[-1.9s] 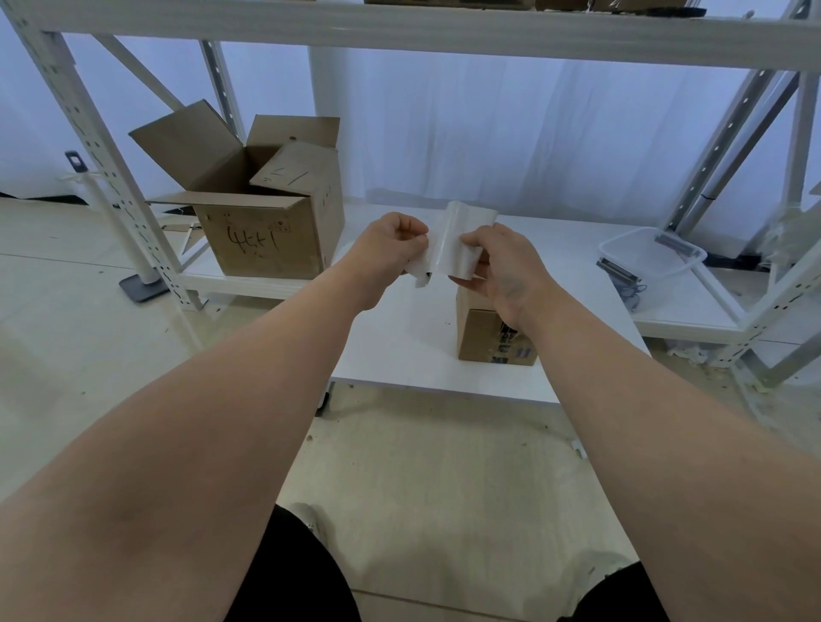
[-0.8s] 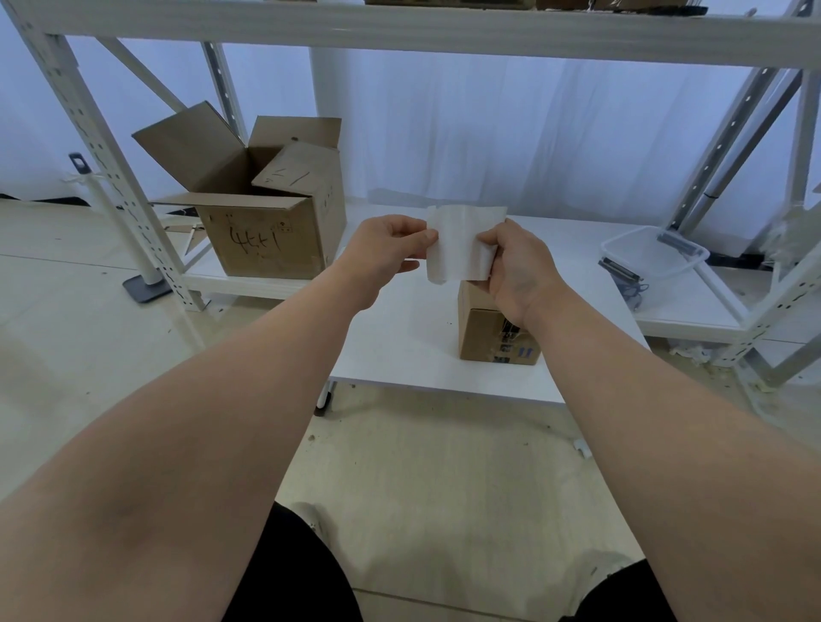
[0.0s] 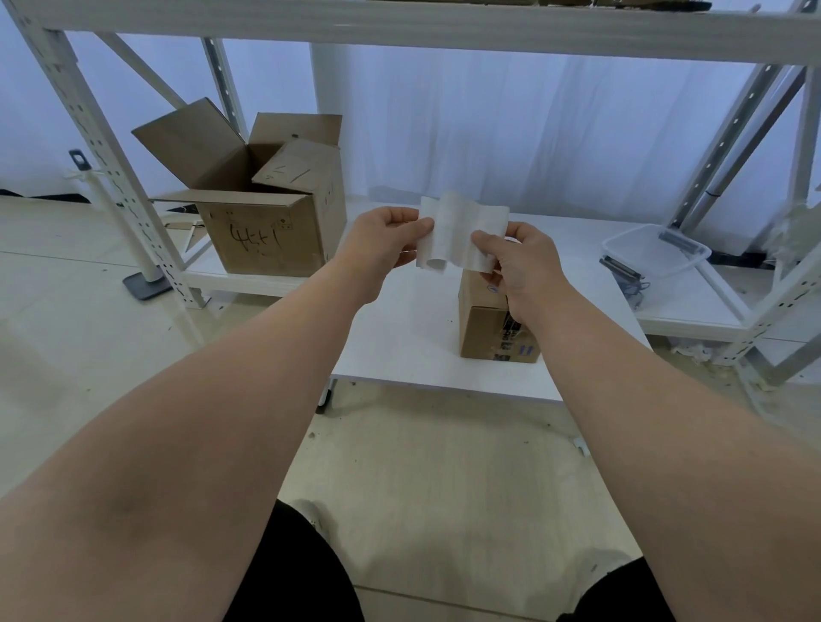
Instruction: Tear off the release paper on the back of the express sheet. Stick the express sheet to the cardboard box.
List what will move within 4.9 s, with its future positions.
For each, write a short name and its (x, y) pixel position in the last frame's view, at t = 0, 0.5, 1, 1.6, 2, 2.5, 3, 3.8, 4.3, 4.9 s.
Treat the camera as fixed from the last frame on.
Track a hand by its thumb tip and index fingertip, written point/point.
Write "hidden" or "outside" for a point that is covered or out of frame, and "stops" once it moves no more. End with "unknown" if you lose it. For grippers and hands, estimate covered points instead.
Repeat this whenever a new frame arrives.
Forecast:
white express shipping label: (462, 232) (466, 239) (517, 230) (495, 241) (492, 247) (575, 255) (578, 259) (545, 242) (527, 244) (530, 250)
translucent release paper strip: hidden (411, 238) (395, 243) (409, 307) (416, 336) stops
small taped cardboard box: (498, 318) (498, 318) (498, 318) (498, 318) (498, 318) (507, 302) (488, 289) (484, 292) (484, 296) (484, 315)
left hand: (430, 224)/(425, 224) (410, 226)/(412, 222) (390, 228)/(383, 229) (386, 306)/(372, 283) (407, 304)/(386, 286) (509, 281)/(495, 257) (512, 291)/(459, 267) (474, 280)/(469, 258) (481, 292)/(468, 272) (489, 322)/(468, 275)
right hand: (472, 232)/(483, 227) (489, 238)/(502, 230) (512, 225)/(524, 218) (489, 241)/(495, 234) (487, 243)/(494, 237) (575, 249)/(583, 244) (579, 248)/(585, 245) (541, 241)/(545, 239) (529, 242)/(532, 238) (531, 248)/(533, 244)

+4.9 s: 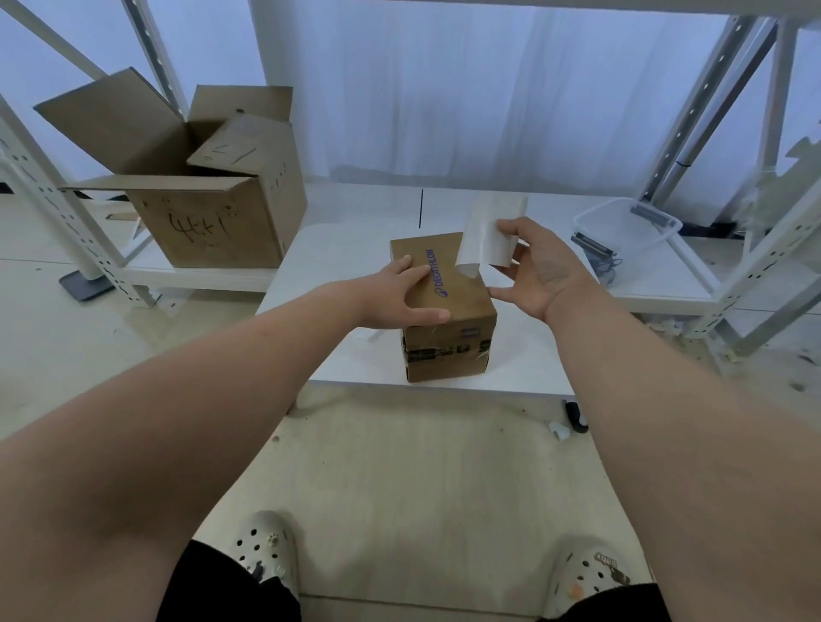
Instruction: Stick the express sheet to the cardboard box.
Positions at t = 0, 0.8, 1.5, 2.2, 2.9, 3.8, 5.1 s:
white express shipping label: (491, 232) (454, 256) (414, 256) (458, 251) (447, 264) (431, 272) (433, 272)
small taped cardboard box: (444, 307) (434, 331) (434, 331) (436, 318) stops
left hand: (449, 315)/(427, 262) (433, 275)/(428, 242) (393, 210)/(387, 221) (399, 249)/(382, 236) (423, 278)/(404, 249) (403, 252)/(401, 265) (406, 268)/(398, 267)
right hand: (492, 230)/(495, 225) (450, 238)/(451, 239) (436, 234)/(431, 236) (470, 266)/(462, 235) (459, 278)/(454, 256) (447, 274)/(443, 257) (452, 269)/(458, 262)

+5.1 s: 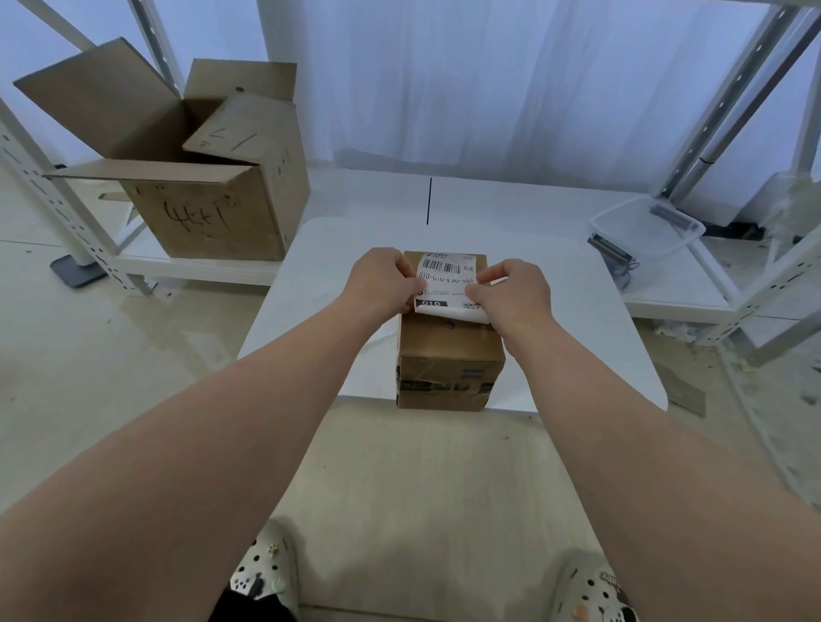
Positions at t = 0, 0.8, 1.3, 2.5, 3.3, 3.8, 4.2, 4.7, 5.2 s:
left hand: (419, 280)/(412, 280) (426, 282)/(417, 282) (423, 283)/(415, 284) (432, 284)/(417, 286) (433, 290)/(402, 280) (421, 297)/(432, 296) (376, 296)/(427, 288) (384, 289)/(435, 283) (438, 305)/(400, 285)
right hand: (469, 283)/(476, 275) (467, 287)/(481, 275) (466, 287)/(479, 274) (470, 286)/(475, 273) (453, 294)/(479, 294) (480, 295)/(469, 296) (482, 304)/(461, 310) (462, 299)/(466, 313) (484, 291)/(469, 305)

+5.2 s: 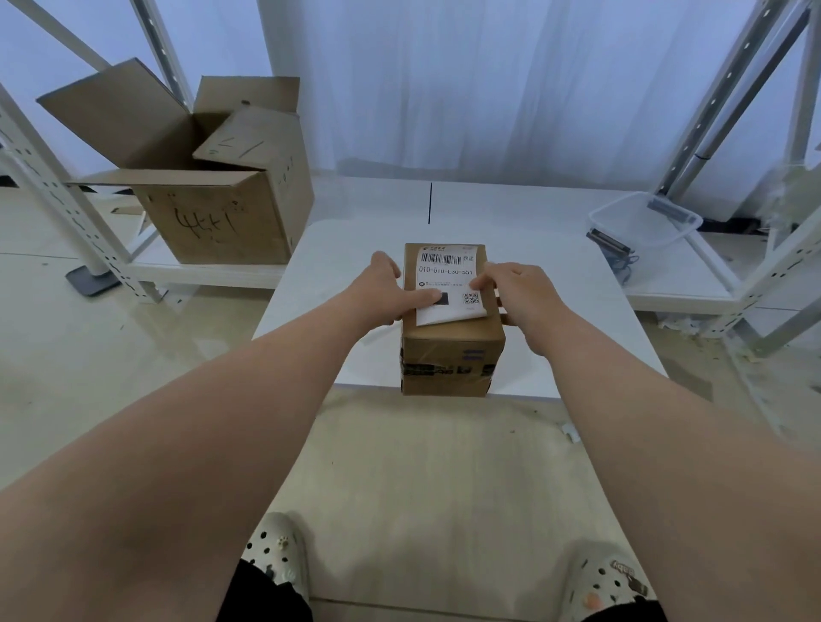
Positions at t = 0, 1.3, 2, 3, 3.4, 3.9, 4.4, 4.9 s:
left hand: (439, 290)/(402, 274) (427, 267)/(405, 283) (427, 267)/(409, 285) (438, 271)/(415, 283) (426, 264)/(407, 275) (426, 263)/(407, 275) (433, 263)/(407, 271) (420, 263)/(405, 272)
right hand: (482, 275)/(468, 288) (469, 278)/(488, 282) (436, 275)/(477, 254) (467, 269)/(473, 273) (464, 269)/(474, 272) (463, 269)/(474, 273) (433, 263)/(483, 259) (464, 264)/(483, 267)

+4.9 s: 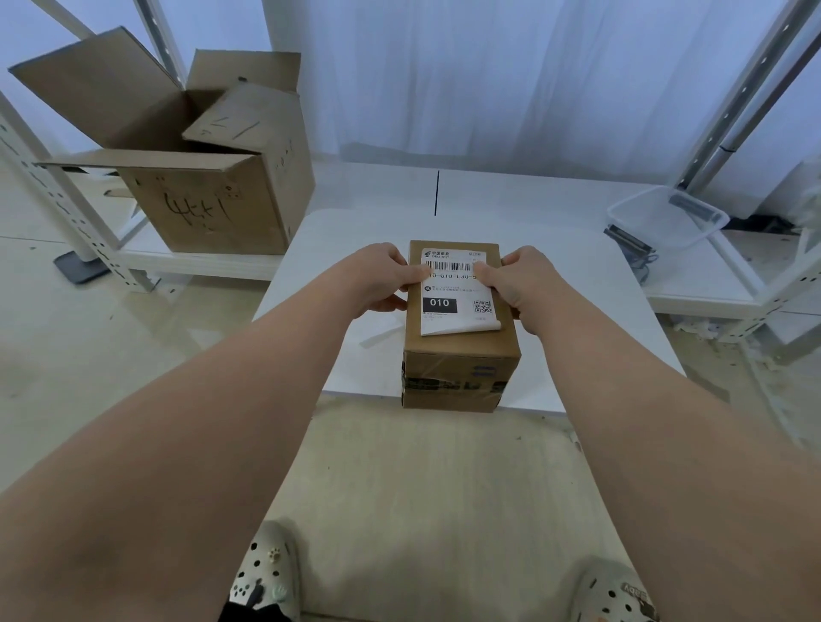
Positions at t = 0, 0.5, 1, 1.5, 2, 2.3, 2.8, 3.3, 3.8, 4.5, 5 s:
left hand: (428, 262)/(410, 271) (434, 257)/(413, 275) (429, 255)/(409, 287) (432, 249)/(407, 283) (444, 252)/(417, 279) (434, 246)/(411, 267) (425, 243)/(412, 273) (431, 255)/(415, 272) (443, 253)/(416, 265) (417, 238)/(409, 261) (432, 270)/(439, 247)
right hand: (477, 264)/(498, 269) (476, 263)/(497, 271) (466, 262)/(496, 259) (462, 263)/(492, 263) (462, 261)/(495, 261) (460, 262)/(496, 261) (463, 262)/(501, 232) (459, 244)/(491, 240) (463, 254)/(486, 238) (494, 241)/(499, 225) (490, 275)/(478, 274)

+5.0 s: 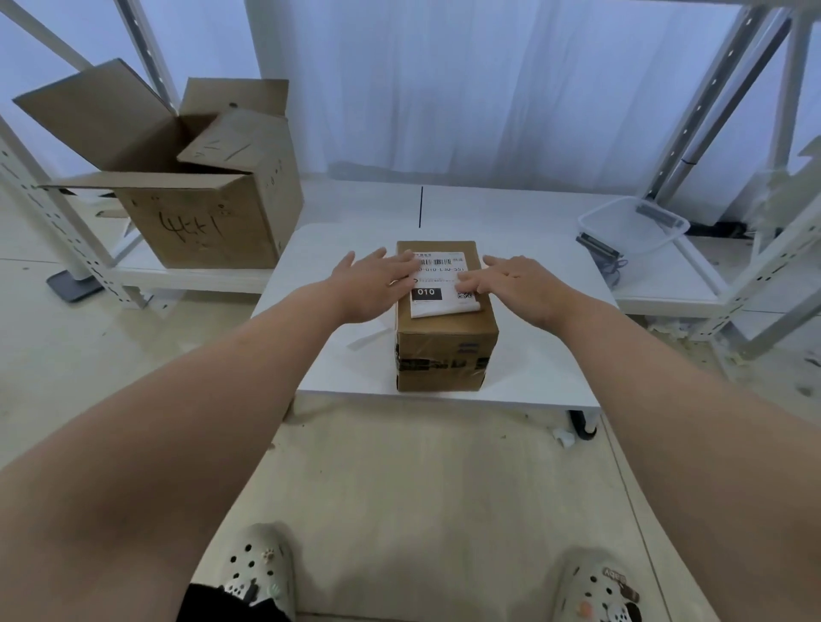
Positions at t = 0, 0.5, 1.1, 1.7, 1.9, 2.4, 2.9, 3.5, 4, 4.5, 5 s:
left hand: (412, 275)/(418, 255) (440, 289)/(448, 267) (425, 293)/(437, 277) (417, 289)/(441, 281) (426, 288)/(434, 281) (428, 305)/(437, 280) (441, 302)/(433, 278) (426, 291)/(434, 274) (437, 332)/(445, 286) (453, 337)/(454, 274) (442, 350)/(454, 278)
right hand: (464, 278)/(454, 278) (470, 266)/(443, 283) (463, 274)/(447, 281) (432, 297)/(425, 305) (433, 312)/(424, 316) (452, 280)/(432, 282) (465, 284)/(441, 291) (462, 292)/(447, 293) (466, 343)/(453, 296) (462, 340)/(461, 279) (475, 342)/(472, 268)

